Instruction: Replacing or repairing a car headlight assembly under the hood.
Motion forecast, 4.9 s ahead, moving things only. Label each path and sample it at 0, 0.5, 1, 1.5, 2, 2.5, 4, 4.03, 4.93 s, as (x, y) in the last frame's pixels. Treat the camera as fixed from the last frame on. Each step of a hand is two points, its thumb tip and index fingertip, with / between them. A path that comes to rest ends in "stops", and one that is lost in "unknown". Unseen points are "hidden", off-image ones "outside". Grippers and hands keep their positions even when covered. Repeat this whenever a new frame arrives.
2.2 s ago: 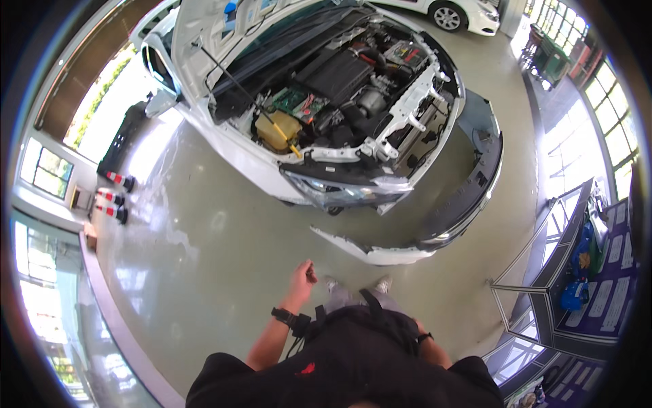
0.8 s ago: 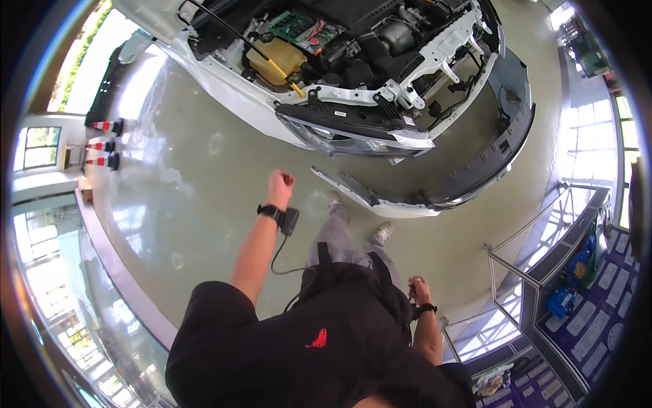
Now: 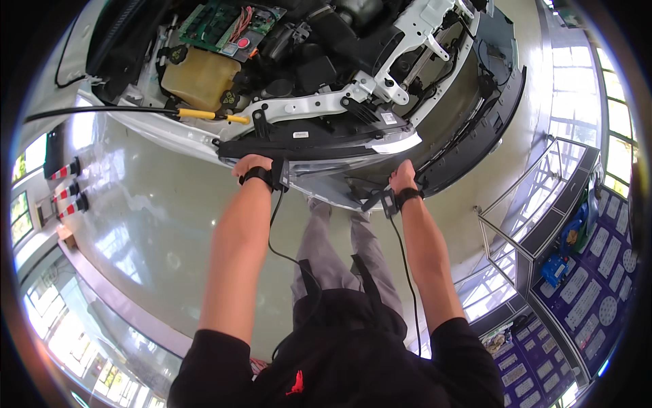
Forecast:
car headlight assembly: (324, 151) (305, 160) (309, 154) (314, 152) (313, 147) (314, 147) (301, 156) (307, 153) (311, 148)
left hand: (261, 160)/(241, 170) (258, 169)/(237, 185) (262, 169)/(242, 180) (266, 168)/(251, 173) (264, 160)/(249, 170) (263, 165)/(252, 173) (247, 174)/(226, 187) (251, 168)/(229, 182) (257, 172)/(232, 180)
right hand: (399, 160)/(394, 163) (375, 164)/(382, 163) (378, 163)/(386, 156) (382, 156)/(386, 154) (381, 155)/(385, 152) (377, 155)/(383, 155) (379, 144)/(380, 157) (386, 144)/(386, 158) (395, 144)/(389, 154)

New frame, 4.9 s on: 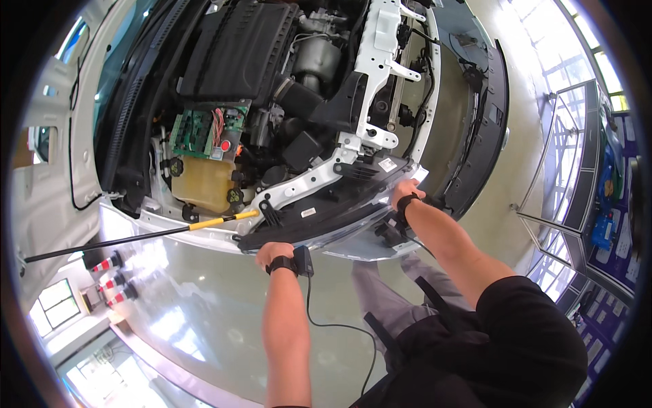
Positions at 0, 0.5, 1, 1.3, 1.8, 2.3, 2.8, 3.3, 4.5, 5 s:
car headlight assembly: (331, 216) (328, 222) (355, 203) (334, 218) (335, 217) (340, 217) (339, 217) (339, 217) (341, 215) (342, 212)
left hand: (291, 248)/(270, 259) (285, 250)/(270, 266) (306, 227)/(288, 237) (287, 246)/(271, 258) (289, 246)/(272, 262) (294, 245)/(274, 259) (288, 243)/(276, 260) (272, 252)/(278, 254) (267, 259)/(276, 251) (268, 258)/(275, 254)
right hand: (414, 182)/(413, 193) (398, 209)/(408, 208) (427, 187)/(437, 195) (404, 184)/(412, 192) (405, 204)/(412, 196) (413, 200)/(415, 188) (414, 198)/(417, 192) (415, 196)/(419, 188) (412, 195)/(414, 180) (412, 194)/(412, 181)

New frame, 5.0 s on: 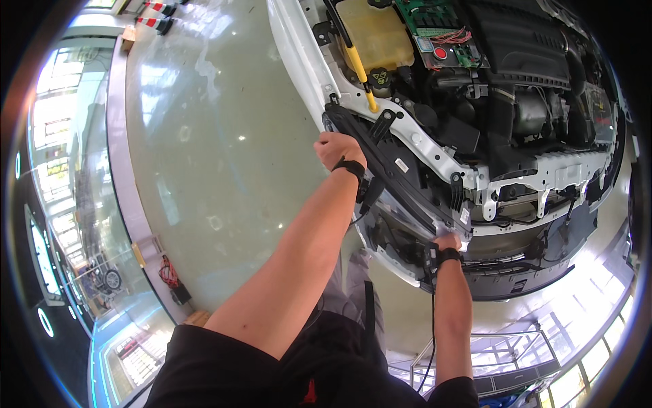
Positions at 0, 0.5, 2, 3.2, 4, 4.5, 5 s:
car headlight assembly: (397, 185) (396, 184) (391, 184) (383, 178) (400, 187) (395, 181) (398, 177)
left hand: (323, 139)/(327, 141) (322, 140)/(328, 141) (350, 160)/(317, 146) (322, 148)/(304, 136) (331, 140)/(337, 142) (347, 142)/(329, 139) (324, 134)/(331, 136)
right hand: (433, 237)/(443, 230) (430, 241)/(440, 238) (432, 244)/(438, 241) (420, 233)/(430, 230) (438, 236)/(443, 234) (436, 232)/(440, 229) (438, 229)/(441, 224)

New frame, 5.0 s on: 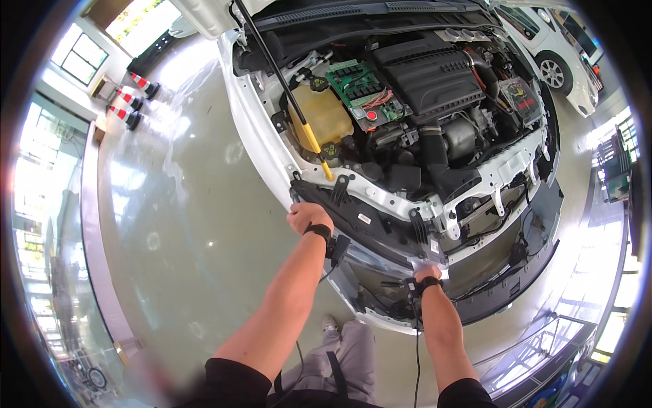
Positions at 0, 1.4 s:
left hand: (294, 211)/(300, 213) (322, 220)/(297, 211)

